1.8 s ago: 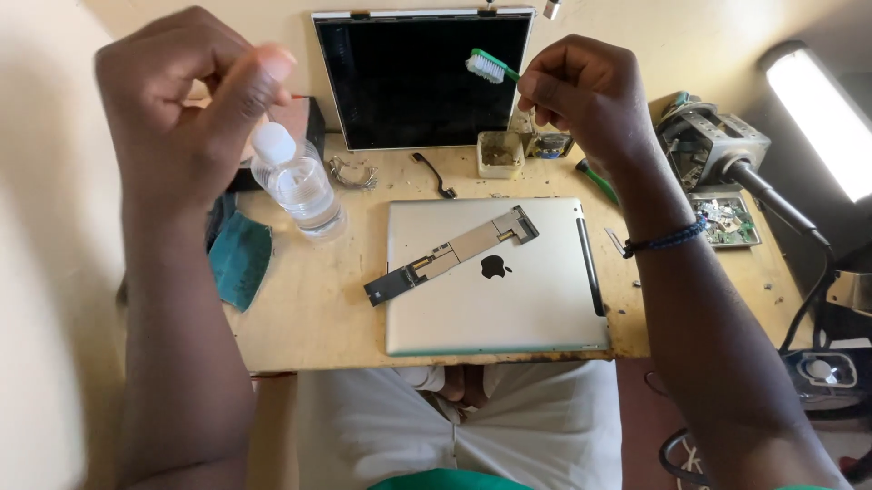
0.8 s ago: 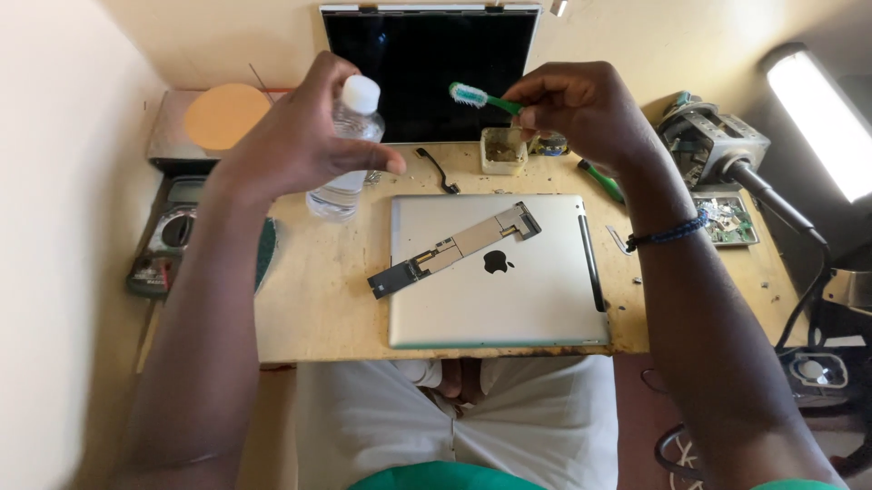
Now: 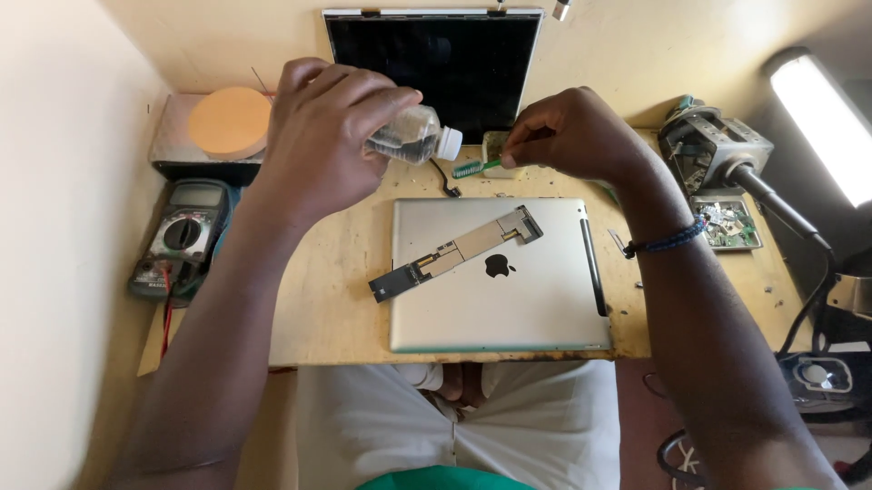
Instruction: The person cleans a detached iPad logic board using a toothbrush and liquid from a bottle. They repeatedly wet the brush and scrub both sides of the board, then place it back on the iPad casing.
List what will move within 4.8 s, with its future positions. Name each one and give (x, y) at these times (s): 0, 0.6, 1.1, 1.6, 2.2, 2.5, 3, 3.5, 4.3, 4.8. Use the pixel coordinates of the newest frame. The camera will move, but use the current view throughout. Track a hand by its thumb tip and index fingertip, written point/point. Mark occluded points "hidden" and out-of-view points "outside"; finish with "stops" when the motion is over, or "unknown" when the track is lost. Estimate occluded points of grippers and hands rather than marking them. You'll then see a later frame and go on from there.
left hand: (370, 141)/(415, 95) (379, 143)/(422, 94) (381, 128)/(423, 87) (376, 107)/(424, 86) (381, 103)/(428, 86) stops

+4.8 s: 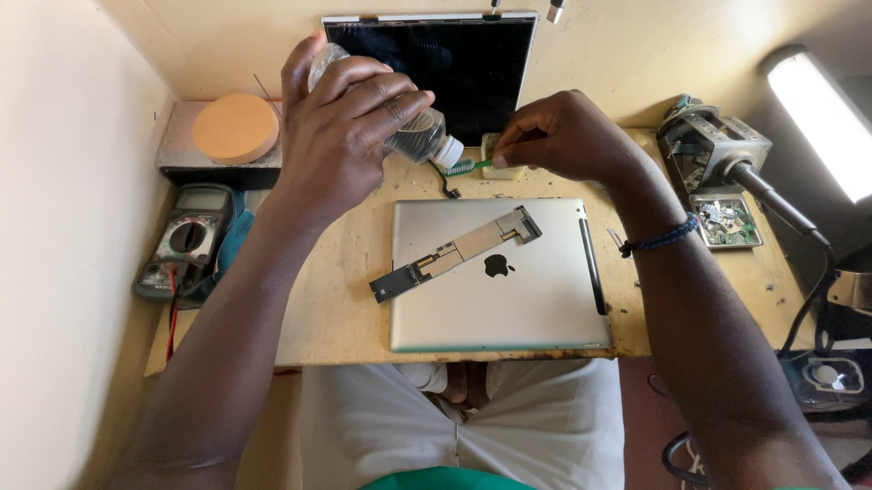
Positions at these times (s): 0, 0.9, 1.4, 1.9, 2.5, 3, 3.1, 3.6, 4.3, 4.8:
clear plastic bottle with white cap: (402, 122) (402, 123) (403, 124) (397, 126) (299, 194) (281, 191) stops
green toothbrush: (495, 163) (495, 163) (495, 163) (494, 163) (500, 155) (502, 146) (506, 145) (508, 142) (528, 89) (504, 98)
long narrow iPad logic board: (455, 252) (455, 252) (455, 252) (455, 252) (455, 252) (455, 252) (455, 252) (454, 244) (424, 170) (429, 202)
left hand: (379, 103)/(426, 89) (378, 103)/(424, 89) (381, 102)/(426, 88) (390, 127)/(419, 85) (306, 215)/(328, 178) (359, 236)/(377, 224) (464, 233)/(468, 227) (472, 249)/(462, 236) (439, 135)/(456, 105) (453, 143)/(469, 137)
right hand: (495, 160)/(493, 157) (494, 161)/(494, 158) (493, 160)/(494, 159) (492, 162)/(493, 157) (500, 155)/(501, 152) (505, 148)/(506, 145) (507, 145)/(507, 144) (508, 139)/(511, 141) (525, 104)/(523, 83) (504, 106)/(501, 99)

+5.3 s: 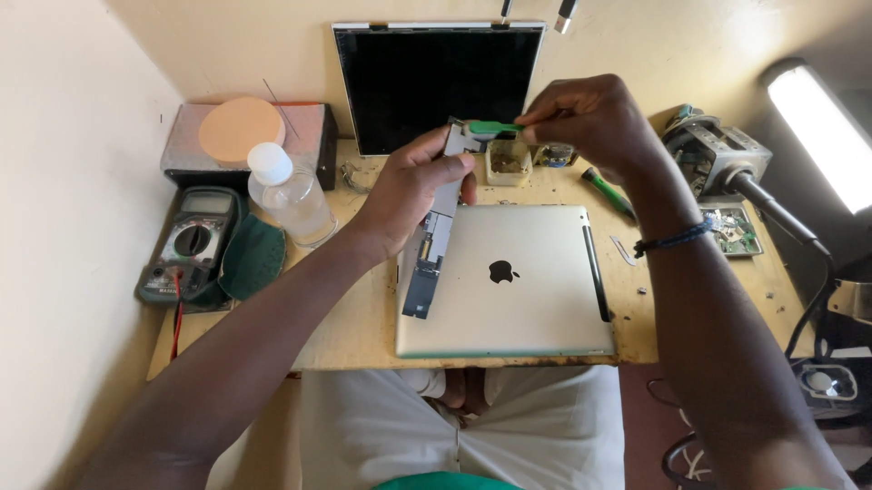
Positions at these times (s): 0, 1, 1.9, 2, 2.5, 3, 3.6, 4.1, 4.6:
green toothbrush: (519, 129) (527, 127) (517, 113) (517, 113) (517, 112) (518, 126) (506, 153) (487, 159) (485, 159)
long narrow iPad logic board: (440, 218) (429, 211) (426, 219) (415, 211) (446, 207) (438, 201) (434, 198) (426, 190) (430, 184)
left hand: (469, 158)/(471, 172) (460, 153)/(484, 126) (439, 136)/(453, 170) (429, 108)/(450, 166) (462, 154)/(480, 128) (454, 146)/(470, 115) (450, 139)/(470, 116) (435, 130)/(449, 105) (437, 126)/(449, 97)
right hand: (521, 135)/(523, 128) (529, 133)/(526, 125) (518, 120)/(516, 110) (516, 121)/(516, 109) (518, 119)/(519, 114) (518, 129)/(518, 123) (506, 155)/(503, 147) (489, 160)/(492, 155) (484, 164)/(490, 153)

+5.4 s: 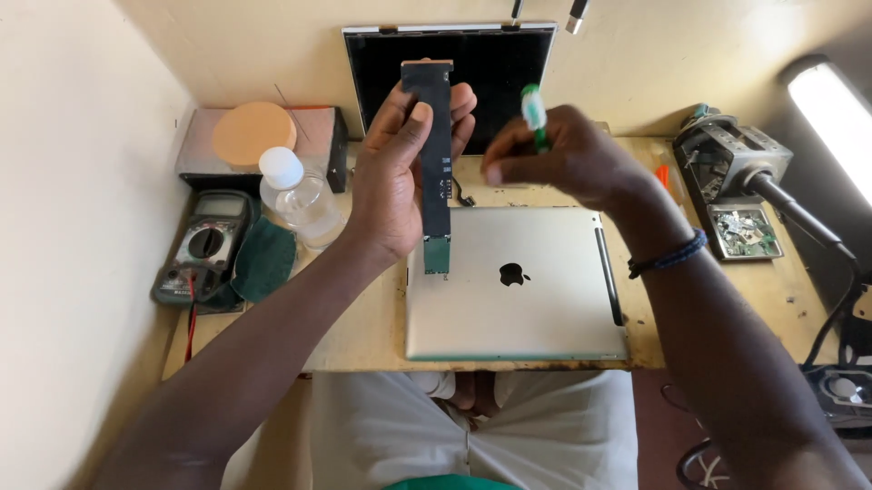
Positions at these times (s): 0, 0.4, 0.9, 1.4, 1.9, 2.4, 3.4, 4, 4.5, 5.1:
green toothbrush: (540, 137) (494, 182) (559, 130) (534, 118) (531, 122) (542, 104) (533, 113) (538, 129) (564, 88) (574, 115)
long narrow iPad logic board: (433, 167) (429, 145) (441, 117) (414, 106) (410, 106) (394, 96) (389, 100) (386, 98) (412, 111) (482, 162)
left hand: (425, 112)/(439, 71) (401, 104)/(403, 55) (480, 153)/(476, 135) (454, 131)/(455, 108) (450, 136)/(451, 114) (434, 119)/(436, 98) (450, 129)/(444, 111) (450, 131)/(444, 110) (475, 151)/(473, 133) (470, 168)/(489, 145)
right hand: (493, 177)/(490, 174) (463, 226)/(466, 222) (513, 158)/(511, 153) (539, 121)/(538, 116) (533, 111)/(537, 115) (534, 119)/(524, 112) (536, 116)/(520, 125) (540, 126)/(538, 128) (564, 82)/(549, 96) (572, 100)/(544, 111)

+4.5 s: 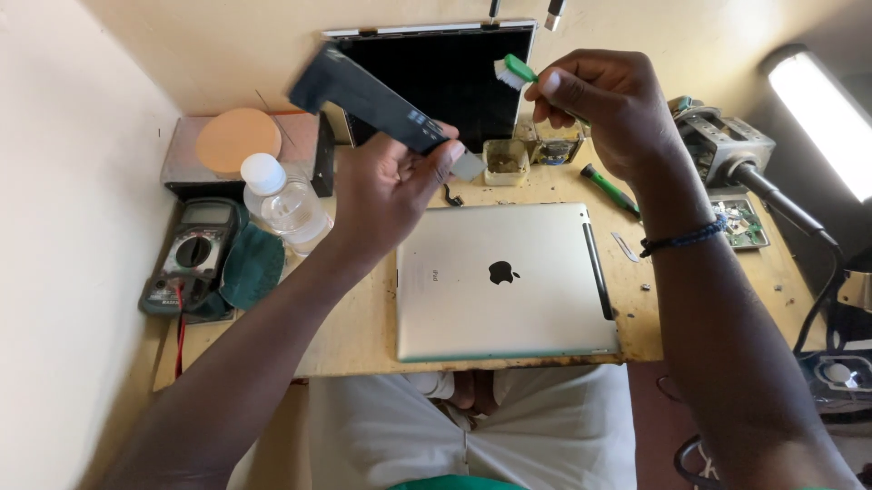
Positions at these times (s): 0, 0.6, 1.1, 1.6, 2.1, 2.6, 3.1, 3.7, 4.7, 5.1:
green toothbrush: (541, 84) (549, 111) (559, 119) (581, 73) (563, 94) (532, 131) (522, 135) (538, 124) (655, 161) (640, 193)
long narrow iPad logic board: (387, 113) (460, 162) (463, 169) (469, 192) (481, 238) (483, 251) (482, 258) stops
left hand: (454, 151)/(452, 133) (450, 168)/(468, 144) (438, 167)/(452, 154) (476, 214)/(457, 182) (491, 259)/(473, 228) (495, 273)/(473, 239) (485, 197)/(480, 194) (453, 162)/(460, 153) (461, 189)/(463, 185) (475, 174)/(485, 166)
right hand: (540, 78)/(527, 93) (548, 97)/(523, 108) (544, 147)/(522, 151) (558, 94)/(549, 91) (548, 118)/(529, 105) (527, 151)/(512, 139) (523, 153)/(506, 133) (538, 133)/(528, 120) (648, 161)/(628, 143) (631, 193)/(614, 172)

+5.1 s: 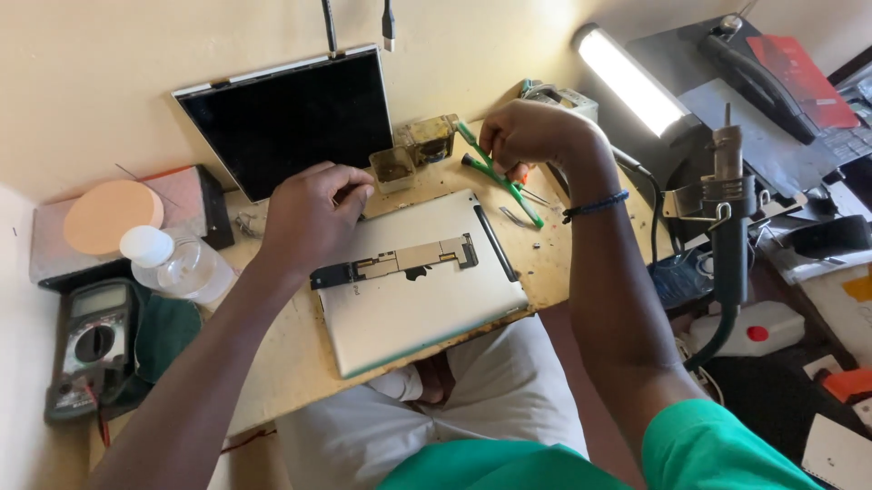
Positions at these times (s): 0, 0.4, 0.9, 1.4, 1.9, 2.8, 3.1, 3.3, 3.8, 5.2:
long narrow iPad logic board: (394, 263) (394, 263) (394, 263) (394, 263) (396, 260) (383, 235) (385, 222) (401, 179) (404, 137) (399, 139)
green and black screwdriver: (493, 177) (493, 177) (516, 179) stops
left hand: (364, 190)/(371, 180) (358, 179)/(361, 174) (355, 182)/(359, 176) (352, 187)/(355, 178) (390, 248)/(388, 246) (384, 235)/(385, 230) (385, 213)/(383, 205) (364, 174)/(373, 188) (325, 156)/(338, 164) (350, 219)/(353, 218)
right hand: (504, 171)/(486, 157) (508, 163)/(499, 150) (507, 163)/(506, 156) (502, 167)/(503, 162) (483, 143)/(482, 141) (445, 157)/(431, 157) (451, 167)/(431, 154) (466, 134)/(448, 120) (484, 114)/(473, 104) (452, 177)/(442, 179)

